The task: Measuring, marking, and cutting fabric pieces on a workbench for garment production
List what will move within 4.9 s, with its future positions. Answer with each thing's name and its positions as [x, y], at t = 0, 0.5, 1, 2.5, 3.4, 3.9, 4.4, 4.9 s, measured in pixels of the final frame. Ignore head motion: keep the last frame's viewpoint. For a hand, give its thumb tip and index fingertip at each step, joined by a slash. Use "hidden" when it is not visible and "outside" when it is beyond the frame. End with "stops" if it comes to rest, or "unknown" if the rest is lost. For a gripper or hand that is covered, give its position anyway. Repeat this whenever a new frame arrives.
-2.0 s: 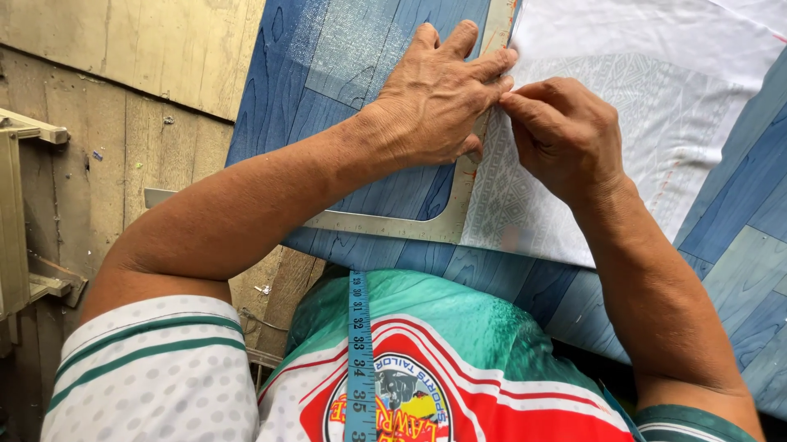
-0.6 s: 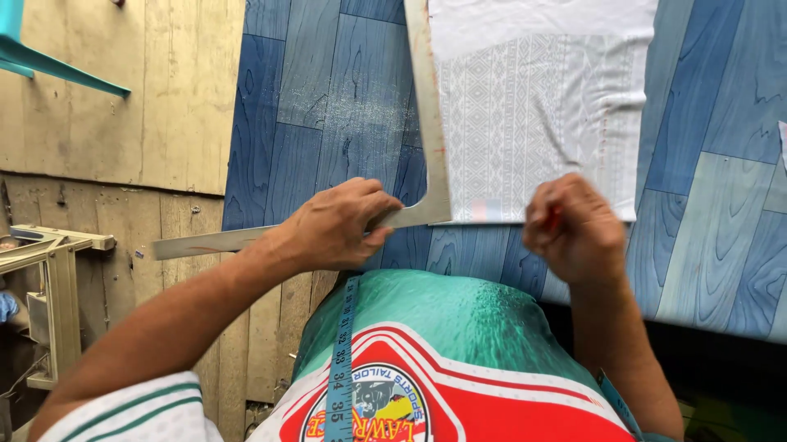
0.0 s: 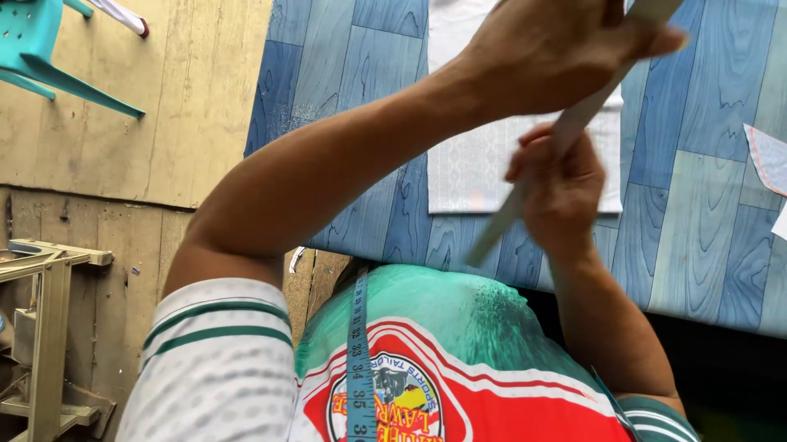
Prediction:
metal L-square ruler: [584, 108] [422, 107] [412, 103] [431, 66] [416, 88] stops
red tailor's chalk: hidden hidden [588, 208] [520, 146] [484, 65] [442, 75] [432, 80] outside
left hand: [673, 40]/[597, 43] [376, 146]/[387, 88] [385, 125]/[394, 84] [425, 103]/[417, 50] [413, 122]/[402, 93] [412, 119]/[403, 91] [408, 124]/[407, 99] [411, 124]/[407, 92]
right hand: [542, 145]/[530, 140] [578, 189]/[573, 192] [559, 192]/[570, 165] [522, 165]/[495, 138] [485, 68]/[479, 65] [444, 77]/[441, 74] [437, 76]/[432, 79] outside

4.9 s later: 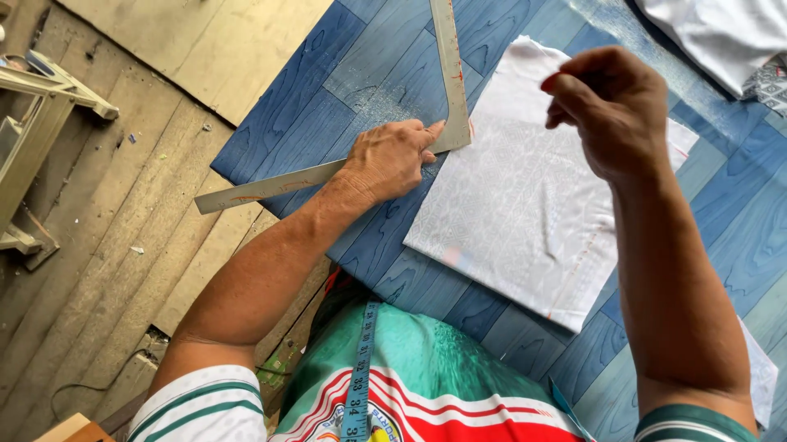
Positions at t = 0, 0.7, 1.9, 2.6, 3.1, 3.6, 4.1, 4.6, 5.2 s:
metal L-square ruler: [456, 123] [714, 224] [476, 130] [475, 134] [474, 139] [467, 117] [441, 114] [468, 125] [735, 85]
red tailor's chalk: [550, 81] [621, 281] [610, 268] [600, 275] [601, 274] [491, 136] [485, 137] [750, 216] [741, 337]
left hand: [433, 157]/[445, 124] [546, 128]/[598, 77] [387, 149]/[403, 121] [387, 145]/[403, 131] [456, 199]/[467, 159] [466, 196]/[472, 154] [464, 190]/[471, 151] [434, 175]/[458, 152] [504, 38]/[544, 21]
right hand: [549, 80]/[561, 73] [624, 287]/[638, 292] [608, 274]/[613, 273] [600, 280]/[608, 278] [604, 280]/[609, 280] [508, 136]/[499, 136] [498, 136]/[490, 137] [742, 226]/[742, 226] [730, 347]/[734, 341]

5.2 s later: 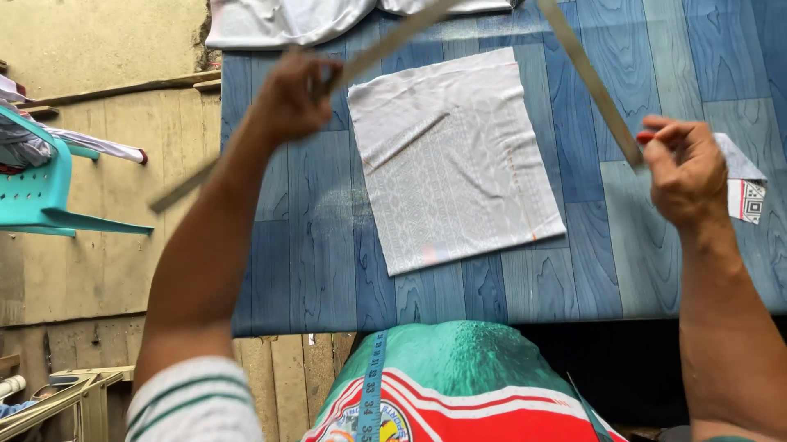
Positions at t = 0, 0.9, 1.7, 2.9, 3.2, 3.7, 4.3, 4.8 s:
metal L-square ruler: [375, 52] [283, 127] stops
red tailor's chalk: [646, 136] [599, 228] [540, 235] [485, 179] [459, 147] [507, 180] [578, 227] [747, 184]
left hand: [327, 99]/[337, 73] [478, 237]/[491, 213] [508, 260]/[519, 239] [506, 255]/[512, 233] [501, 249]/[512, 230] [511, 265]/[523, 230] [447, 144]/[461, 132] [415, 146]/[423, 119]
right hand: [647, 149]/[646, 143] [597, 234]/[601, 224] [538, 238]/[544, 229] [489, 185]/[487, 177] [465, 153]/[466, 147] [496, 94]/[496, 96] [574, 233]/[581, 233] [748, 181]/[748, 178]

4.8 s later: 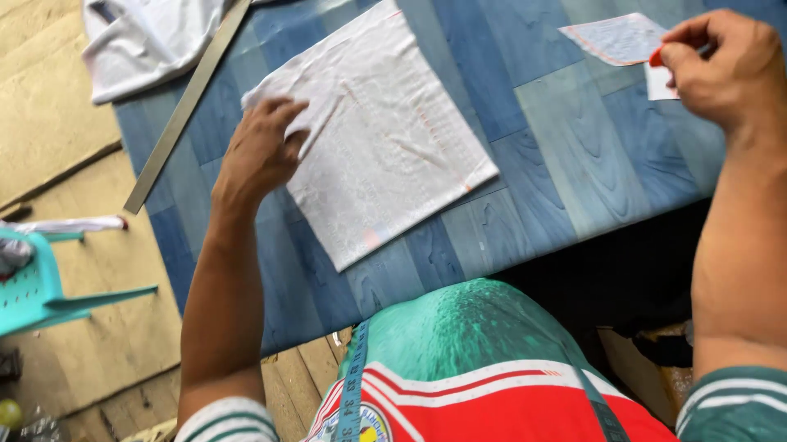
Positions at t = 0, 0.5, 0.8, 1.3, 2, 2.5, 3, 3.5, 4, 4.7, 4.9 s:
red tailor's chalk: [657, 56] [673, 58] [683, 59] [700, 60] [700, 60] [700, 60] [700, 60] [700, 60] hidden hidden hidden
black-and-white patterned fabric piece: [625, 43] [625, 43] [603, 41] [471, 209] [466, 162] [436, 150] [411, 173] [416, 178] [410, 176] stops
left hand: [307, 135]/[307, 104] [348, 389]/[373, 379] [377, 331]/[403, 321] [477, 190]/[499, 183] [449, 112]/[477, 100] [392, 112]/[395, 121] [337, 150]/[362, 152] [369, 148]/[359, 150] [368, 139]/[357, 140] [373, 136]/[365, 136] [373, 136]/[364, 137]
right hand: [661, 52]/[661, 49] [699, 42]/[699, 21] [636, 43]/[642, 39] [491, 248]/[494, 231] [488, 193]/[489, 176] [479, 174]/[481, 167] [480, 222]/[480, 216] [453, 239]/[454, 221] [450, 237]/[450, 215] [452, 236]/[458, 207] [451, 233]/[456, 195]

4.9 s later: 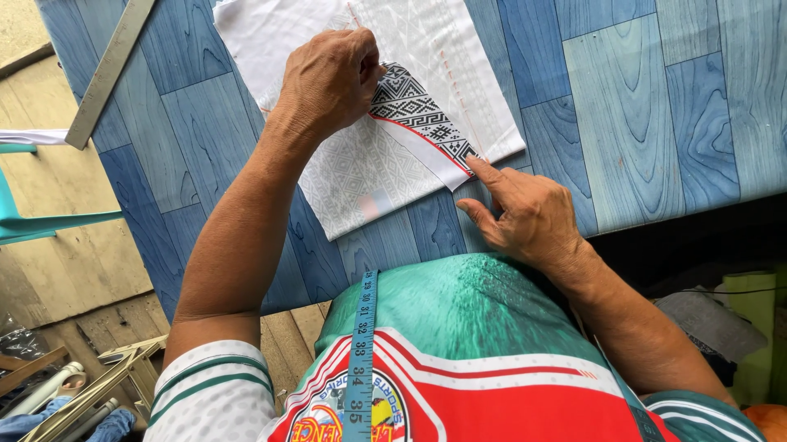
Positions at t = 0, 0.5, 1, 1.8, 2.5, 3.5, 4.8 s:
black-and-white patterned fabric piece: [422, 123] [418, 125] [416, 130] [406, 114] [394, 111] [384, 100] [396, 109]
left hand: [377, 69]/[367, 69] [371, 81]/[365, 74] [367, 82]/[372, 87] [364, 72]/[369, 83] [348, 67]/[342, 47] [349, 91]/[357, 54] [344, 74]/[360, 36]
right hand: [459, 202]/[471, 158] [463, 196]/[472, 153] [469, 193]/[472, 153] [395, 127]/[390, 90] [381, 132]/[378, 87] [371, 136]/[362, 81] [403, 95]/[393, 45]

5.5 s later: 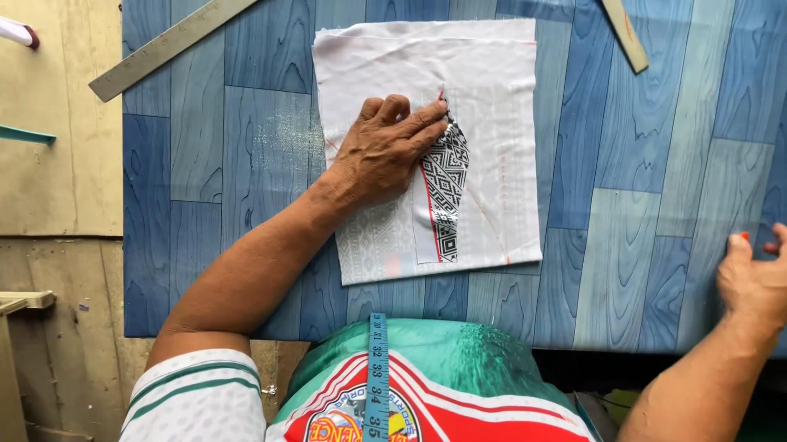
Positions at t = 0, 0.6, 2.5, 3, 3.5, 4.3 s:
red tailor's chalk: [743, 237] [500, 100] [730, 242] [730, 242] [730, 242] hidden
black-and-white patterned fabric piece: [443, 184] [448, 183] [690, 153] hidden hidden hidden
black tailor's scissors: hidden [771, 303] hidden hidden [703, 332] [530, 347]
left hand: [418, 144]/[446, 123] [425, 145]/[444, 122] [489, 195]/[518, 175] [445, 201]/[458, 181] [471, 227]/[486, 196] [472, 265]/[493, 229]
right hand: [739, 236]/[758, 231] [515, 99]/[517, 97] unknown

